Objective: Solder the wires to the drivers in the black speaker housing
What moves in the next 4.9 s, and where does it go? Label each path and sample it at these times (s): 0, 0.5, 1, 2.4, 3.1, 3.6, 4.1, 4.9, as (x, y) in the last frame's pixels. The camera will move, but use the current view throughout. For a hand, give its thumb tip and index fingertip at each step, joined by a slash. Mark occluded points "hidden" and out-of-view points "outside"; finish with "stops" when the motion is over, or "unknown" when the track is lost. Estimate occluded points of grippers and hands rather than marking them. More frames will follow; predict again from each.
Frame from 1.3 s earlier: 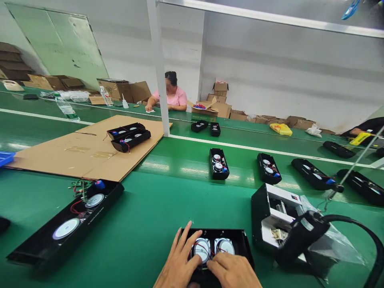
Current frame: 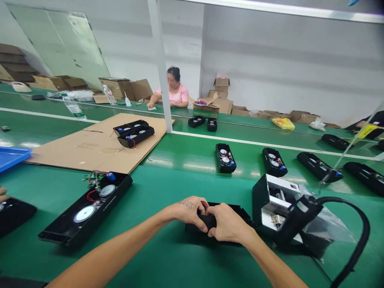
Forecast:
black speaker housing with two drivers: (217, 222) (218, 220) (218, 234) stops
black corded electric screwdriver: (298, 219) (298, 219) (298, 219) (319, 246) (254, 232) (237, 239) (309, 250) (343, 251)
left hand: (206, 235)/(198, 224) (212, 236)/(198, 225) (202, 255)/(202, 248) (205, 257)/(206, 253) (210, 262)/(216, 252) (210, 258)/(217, 247) (199, 257)/(204, 252) (231, 263)/(219, 251)
right hand: (211, 235)/(209, 223) (211, 233)/(208, 226) (287, 220)/(307, 212) (296, 234)/(293, 227) (222, 227)/(227, 225) (209, 235)/(213, 237) (275, 232)/(269, 228) (307, 234)/(305, 231)

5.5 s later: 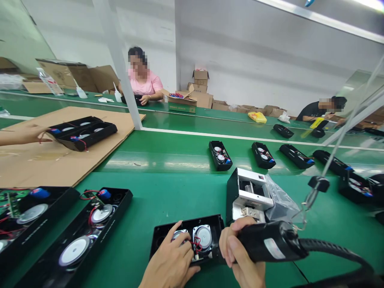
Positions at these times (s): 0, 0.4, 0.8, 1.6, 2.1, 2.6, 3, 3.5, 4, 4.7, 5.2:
black corded electric screwdriver: (263, 242) (263, 250) (258, 249) (321, 227) (309, 225) (308, 222) (308, 225) (382, 235) (274, 226) (269, 213) (317, 226)
right hand: (235, 234)/(236, 233) (231, 239)/(234, 238) (232, 237)/(233, 238) (291, 205)/(303, 206) (278, 206)/(287, 206) (278, 203)/(287, 208) (280, 207)/(287, 208) (329, 200)/(337, 203) (260, 216)/(265, 215) (249, 206)/(254, 204) (280, 208)/(294, 211)

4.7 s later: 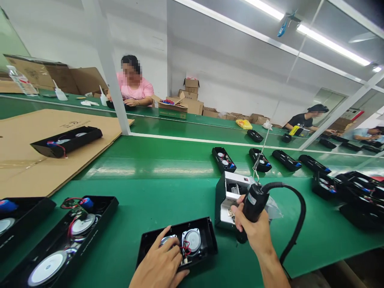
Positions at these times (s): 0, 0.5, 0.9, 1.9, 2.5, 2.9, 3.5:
black corded electric screwdriver: (251, 210) (286, 216) (261, 203) (244, 239) (247, 240) (249, 242) (243, 249)
right hand: (233, 205)/(238, 203) (258, 203)/(269, 206) (241, 197)/(248, 197) (219, 233)/(222, 230) unknown

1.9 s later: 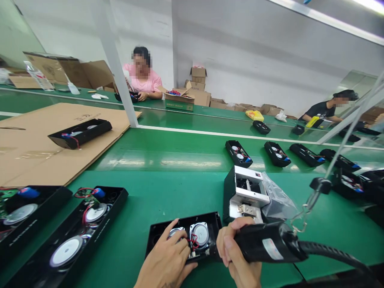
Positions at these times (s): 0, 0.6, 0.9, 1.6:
black corded electric screwdriver: (259, 243) (263, 246) (266, 248) (258, 255)

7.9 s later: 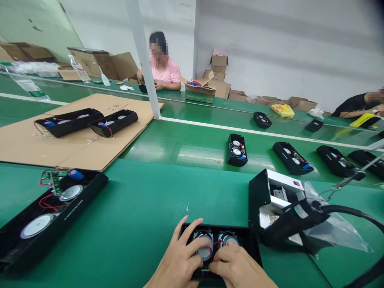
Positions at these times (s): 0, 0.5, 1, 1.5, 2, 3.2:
black speaker housing with two drivers: (220, 251) (219, 252) (220, 248) (218, 236) (220, 236) (219, 246)
left hand: (202, 265)/(199, 266) (203, 270)/(199, 267) (201, 274)/(200, 265) (202, 266)/(201, 252) (208, 264)/(199, 249) (198, 272)/(199, 269)
right hand: (211, 267)/(210, 276) (214, 271)/(210, 271) (218, 280)/(207, 266) (218, 261)/(212, 259) (213, 257)/(210, 257) (304, 246)/(325, 239)

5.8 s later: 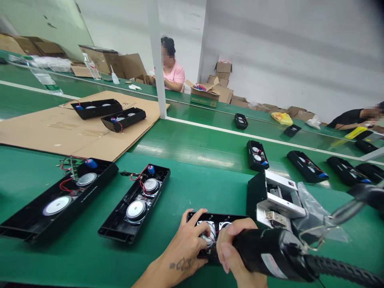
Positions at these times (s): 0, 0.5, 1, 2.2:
black corded electric screwdriver: (264, 253) hidden hidden (374, 270)
left hand: (207, 256)/(206, 253) (204, 255)/(207, 253) (204, 248)/(209, 248) (221, 259)/(221, 242)

